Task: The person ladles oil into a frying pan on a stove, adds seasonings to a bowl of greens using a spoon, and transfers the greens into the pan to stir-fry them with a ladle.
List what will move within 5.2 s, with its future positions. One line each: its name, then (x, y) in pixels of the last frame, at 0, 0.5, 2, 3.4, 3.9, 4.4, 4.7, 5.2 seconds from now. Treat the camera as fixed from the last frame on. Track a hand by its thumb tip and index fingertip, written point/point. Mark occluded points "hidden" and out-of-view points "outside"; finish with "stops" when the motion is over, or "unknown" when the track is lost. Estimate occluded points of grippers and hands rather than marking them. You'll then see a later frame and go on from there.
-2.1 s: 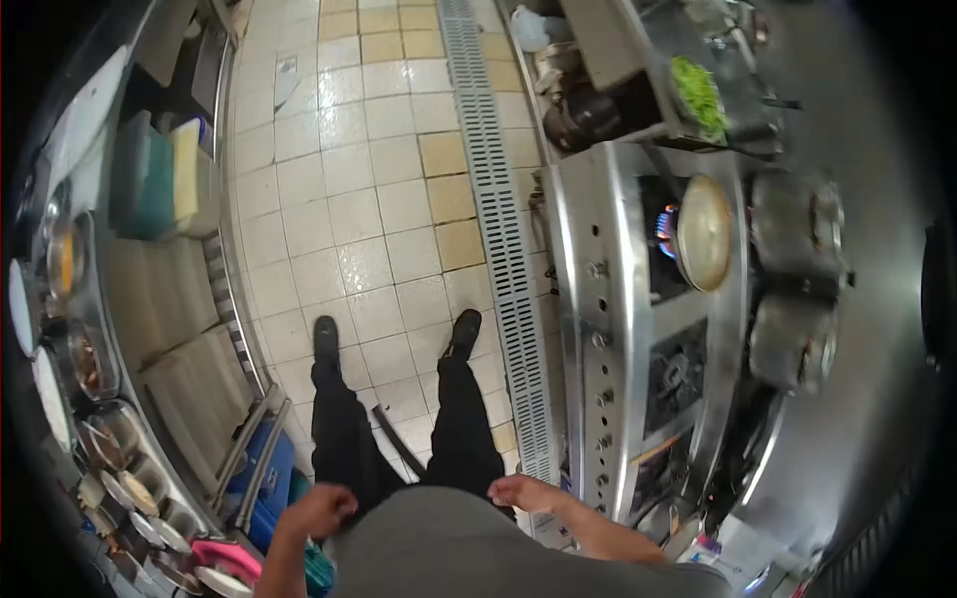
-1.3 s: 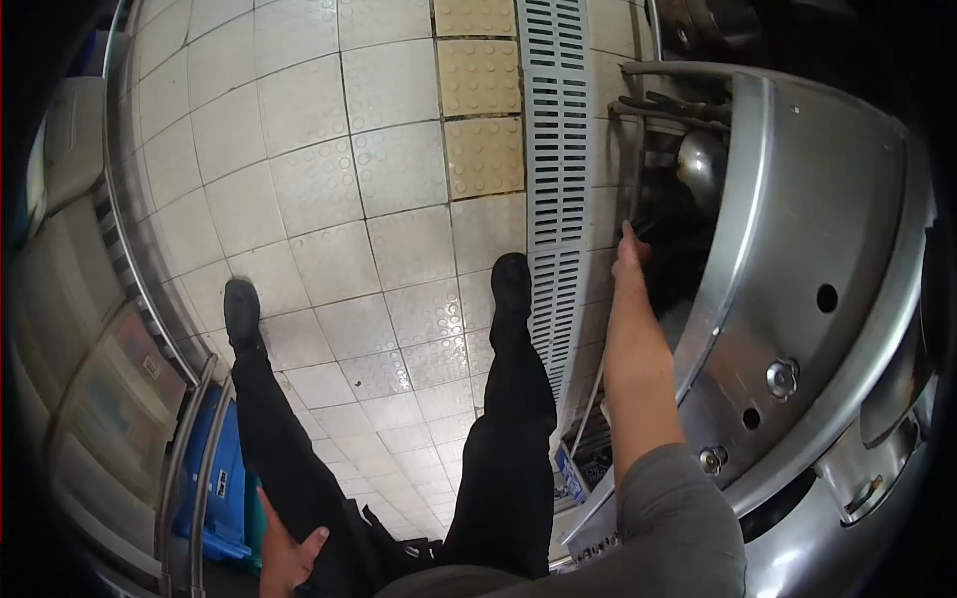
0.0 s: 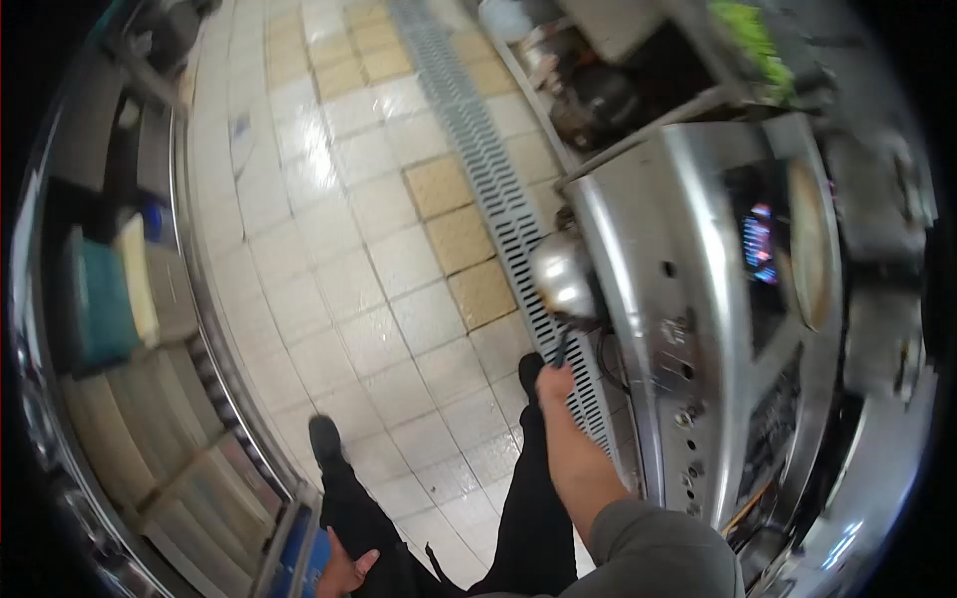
metal frying pan with black handle: (564, 280) (663, 540) hidden (801, 441) (801, 441) (801, 441) (801, 441) (804, 449)
left hand: (371, 551)/(348, 530) (298, 547)/(281, 524) unknown
right hand: (553, 369)/(563, 368) outside outside/(649, 586) unknown

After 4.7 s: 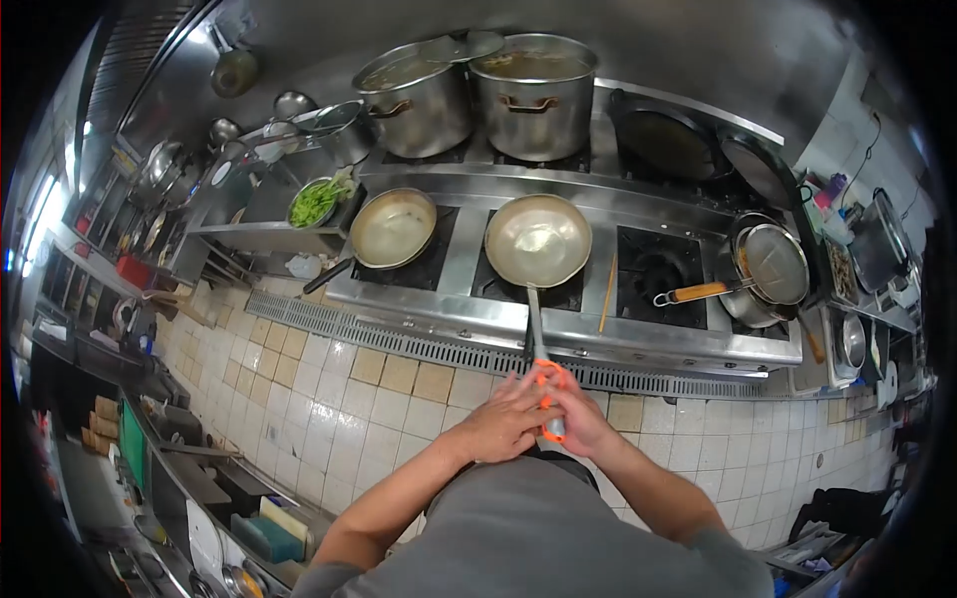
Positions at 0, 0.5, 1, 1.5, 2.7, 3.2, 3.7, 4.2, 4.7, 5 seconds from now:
orange long-nosed lighter: (546, 384) (577, 322) (539, 273) (542, 277) (422, 349) (321, 504) (319, 373) (324, 445) (317, 406) (319, 443)
left hand: (525, 428)/(557, 403) (530, 322)/(535, 334) (534, 350)/(531, 350) (529, 363)/(530, 366) (436, 353)/(442, 351) (333, 487)/(332, 490) (329, 370)/(333, 373) (335, 435)/(340, 441) (326, 399)/(330, 402) (326, 431)/(331, 434)
right hand: (546, 387)/(539, 366) (574, 368)/(575, 350) (544, 315)/(550, 307) (540, 317)/(546, 309) (509, 270)/(505, 265) (509, 248)/(505, 243) (505, 243)/(503, 241) (502, 246)/(502, 244) (496, 241)/(499, 244) (502, 207)/(500, 209)

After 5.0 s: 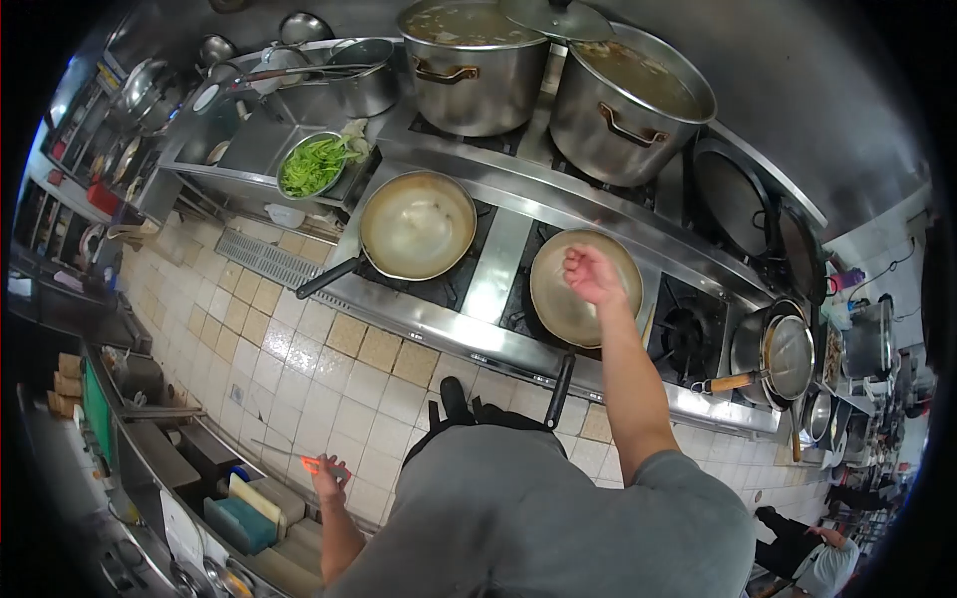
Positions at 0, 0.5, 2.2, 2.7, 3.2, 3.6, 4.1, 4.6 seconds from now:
orange long-nosed lighter: (313, 465) outside hidden hidden hidden hidden hidden hidden
steel ladle with wooden handle: (309, 72) (309, 72) (309, 72) (309, 72) (313, 68) (328, 70) (182, 168) (302, 334)
left hand: (322, 456)/(325, 454) (377, 568)/(380, 570) (269, 503)/(267, 495) (185, 310)/(186, 302) (242, 76)/(248, 66) (261, 99)/(263, 98) (180, 221)/(181, 219) (185, 389)/(194, 380)
right hand: (573, 253)/(571, 254) (511, 355)/(520, 347) (245, 362)/(239, 356) (377, 381)/(387, 374) (320, 383)/(325, 387) (291, 426)/(297, 423) (307, 404)/(313, 414) (176, 398)/(184, 380)

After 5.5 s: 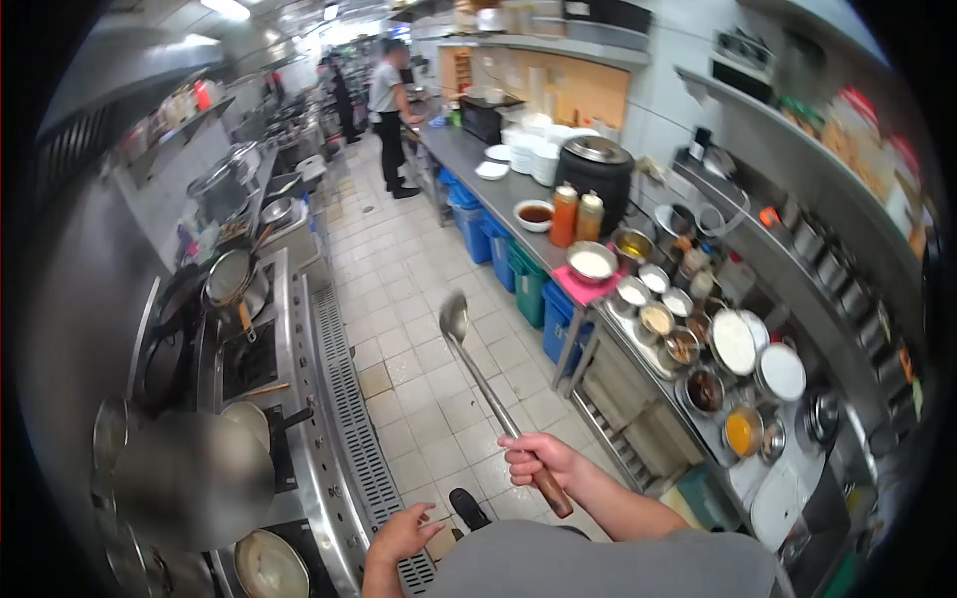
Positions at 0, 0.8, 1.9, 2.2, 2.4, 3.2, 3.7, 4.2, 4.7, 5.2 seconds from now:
steel ladle with wooden handle: (496, 404) (435, 257) (408, 254) (410, 240) (409, 242) (384, 211) (403, 233) (420, 254) (394, 259) (317, 196)
left hand: (441, 526)/(430, 508) (360, 415)/(349, 396) (262, 293)/(242, 296) (259, 259)/(240, 255) (256, 261)/(240, 256) (356, 247)/(342, 246) (440, 390)/(452, 400) (392, 385)/(390, 396) (356, 439)/(359, 442) (345, 459)/(350, 466)
right hand: (513, 438)/(510, 445) (419, 315)/(423, 310) (388, 235)/(389, 238) (391, 222)/(392, 224) (388, 222)/(390, 223) (386, 198)/(386, 200) (464, 260)/(467, 259) (420, 247)/(423, 243) (383, 252)/(387, 251) (308, 207)/(308, 208)

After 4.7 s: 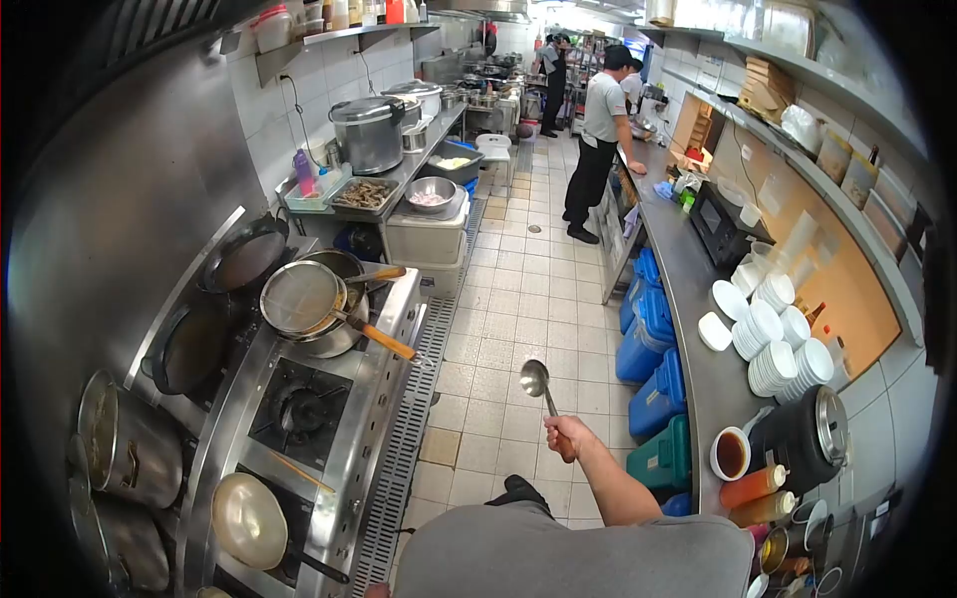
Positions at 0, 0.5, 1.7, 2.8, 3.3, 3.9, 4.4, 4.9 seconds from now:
steel ladle with wooden handle: (549, 404) (467, 302) (202, 329) (277, 570) (263, 566) (266, 589) outside (273, 559)
left hand: (384, 580)/(386, 580) (361, 591)/(363, 593) outside outside outside outside outside outside/(310, 592)
right hand: (544, 419)/(550, 424) (470, 346)/(469, 336) (209, 329)/(210, 336) (295, 582)/(300, 581) (285, 576)/(291, 576) outside outside (300, 581)/(296, 575)

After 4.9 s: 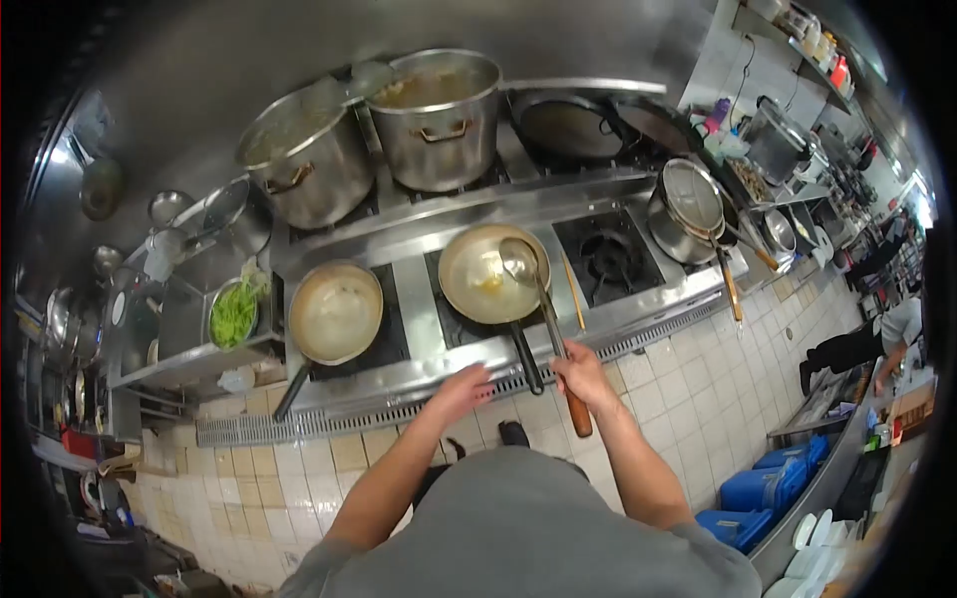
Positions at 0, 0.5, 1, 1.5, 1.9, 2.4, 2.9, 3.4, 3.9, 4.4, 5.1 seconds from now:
steel ladle with wooden handle: (550, 323) (585, 317) (541, 323) (535, 322) (526, 315) (533, 319) (506, 322) (534, 323) (557, 281) (558, 304) (558, 304)
steel bowl of leafy greens: (233, 314) (233, 314) (233, 314) (233, 314) (233, 314) (233, 314) (233, 314) (234, 316) (208, 320) (449, 353) outside
left hand: (479, 369)/(483, 369) (513, 339)/(523, 349) (491, 367)/(492, 377) (486, 357)/(487, 370) (487, 364)/(493, 374) (402, 395)/(413, 392) (225, 364)/(231, 361) (233, 342)/(237, 339) (200, 361)/(202, 354) (388, 375)/(403, 363) outside
right hand: (550, 362)/(546, 353) (598, 357)/(587, 340) (565, 360)/(555, 346) (543, 351)/(538, 345) (540, 346)/(534, 340) (543, 354)/(539, 346) (510, 374)/(523, 346) (522, 375)/(533, 353) (557, 326)/(565, 319) (565, 526)/(563, 527) outside

